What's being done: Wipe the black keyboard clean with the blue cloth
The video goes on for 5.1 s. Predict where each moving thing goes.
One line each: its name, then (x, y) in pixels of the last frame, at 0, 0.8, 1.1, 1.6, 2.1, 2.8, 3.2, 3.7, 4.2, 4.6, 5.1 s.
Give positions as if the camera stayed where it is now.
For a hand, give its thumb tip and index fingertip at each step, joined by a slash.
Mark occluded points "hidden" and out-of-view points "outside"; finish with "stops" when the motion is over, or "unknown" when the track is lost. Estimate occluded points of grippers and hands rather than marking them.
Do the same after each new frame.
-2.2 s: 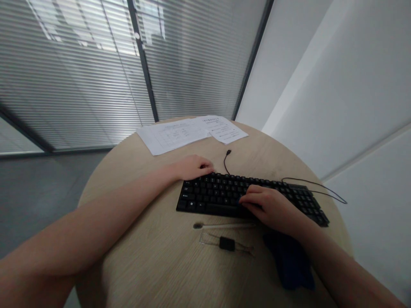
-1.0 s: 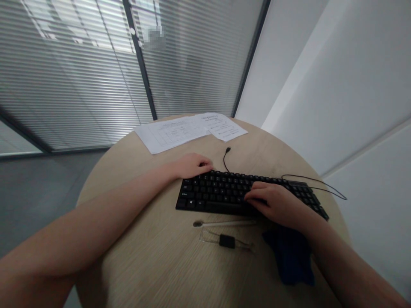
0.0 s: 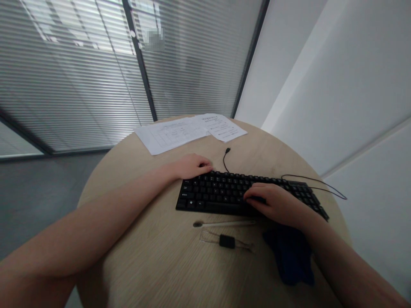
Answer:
right hand: (249, 201)/(244, 203) (250, 201)/(244, 202) (250, 201)/(245, 202) (250, 201)/(245, 202) (252, 201)/(245, 203) (259, 192)/(253, 194) (257, 199)/(250, 200) (258, 201)/(251, 203) stops

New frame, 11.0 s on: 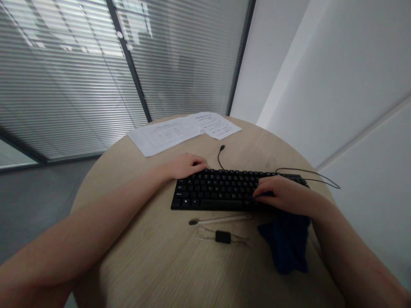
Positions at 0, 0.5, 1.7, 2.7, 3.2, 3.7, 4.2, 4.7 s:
blue cloth: (287, 239) (287, 239) (287, 231) (287, 233) (291, 224) (342, 231) (299, 248) (298, 247)
right hand: (257, 198)/(253, 202) (257, 196)/(252, 200) (267, 190)/(261, 192) (282, 197)/(275, 201) (281, 164)/(274, 163) outside (285, 195)/(281, 196) (287, 197)/(285, 201)

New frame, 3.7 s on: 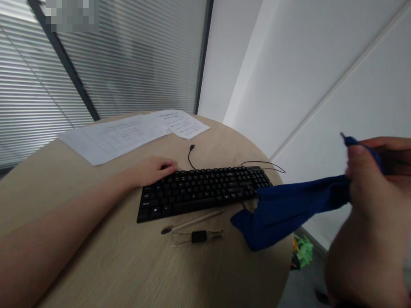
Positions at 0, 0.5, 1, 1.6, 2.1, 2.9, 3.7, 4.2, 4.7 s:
blue cloth: (289, 208) (264, 229) stops
right hand: (346, 149)/(352, 143) (250, 187)/(247, 188) (252, 188)/(251, 192) (267, 178)/(267, 184) (262, 182)/(263, 187) (261, 184)/(262, 188) (261, 184)/(262, 189) (261, 183)/(259, 187) (266, 180)/(264, 183)

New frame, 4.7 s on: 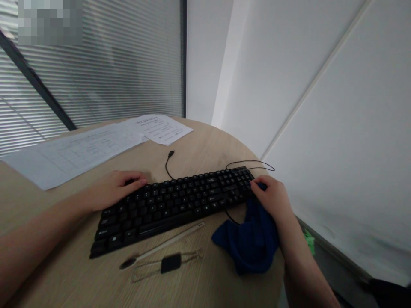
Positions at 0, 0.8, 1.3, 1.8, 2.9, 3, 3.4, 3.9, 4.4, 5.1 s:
blue cloth: (252, 239) (253, 234) (253, 233) (254, 232) (256, 231) (256, 231) (257, 238) (198, 273) (193, 220) (199, 220)
right hand: (253, 184)/(251, 187) (261, 179)/(260, 183) (255, 184)/(255, 189) (259, 183)/(259, 187) (259, 186)/(259, 189) (260, 187)/(260, 191) (271, 188)/(272, 187) (101, 240)/(112, 234) (112, 257)/(113, 260) (107, 258)/(117, 258)

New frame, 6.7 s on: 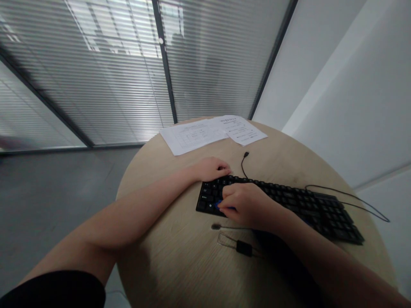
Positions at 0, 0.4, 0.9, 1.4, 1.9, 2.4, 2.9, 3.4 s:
blue cloth: (277, 250) (279, 251) (288, 250) (290, 260) (292, 268) (298, 260) (292, 264) (298, 266)
right hand: (224, 207)/(226, 211) (224, 210)/(227, 214) (236, 205)/(235, 210) (246, 209)/(249, 215) (239, 214)/(241, 220) (270, 213)/(271, 220) (236, 212)/(238, 215) (274, 219)/(277, 227)

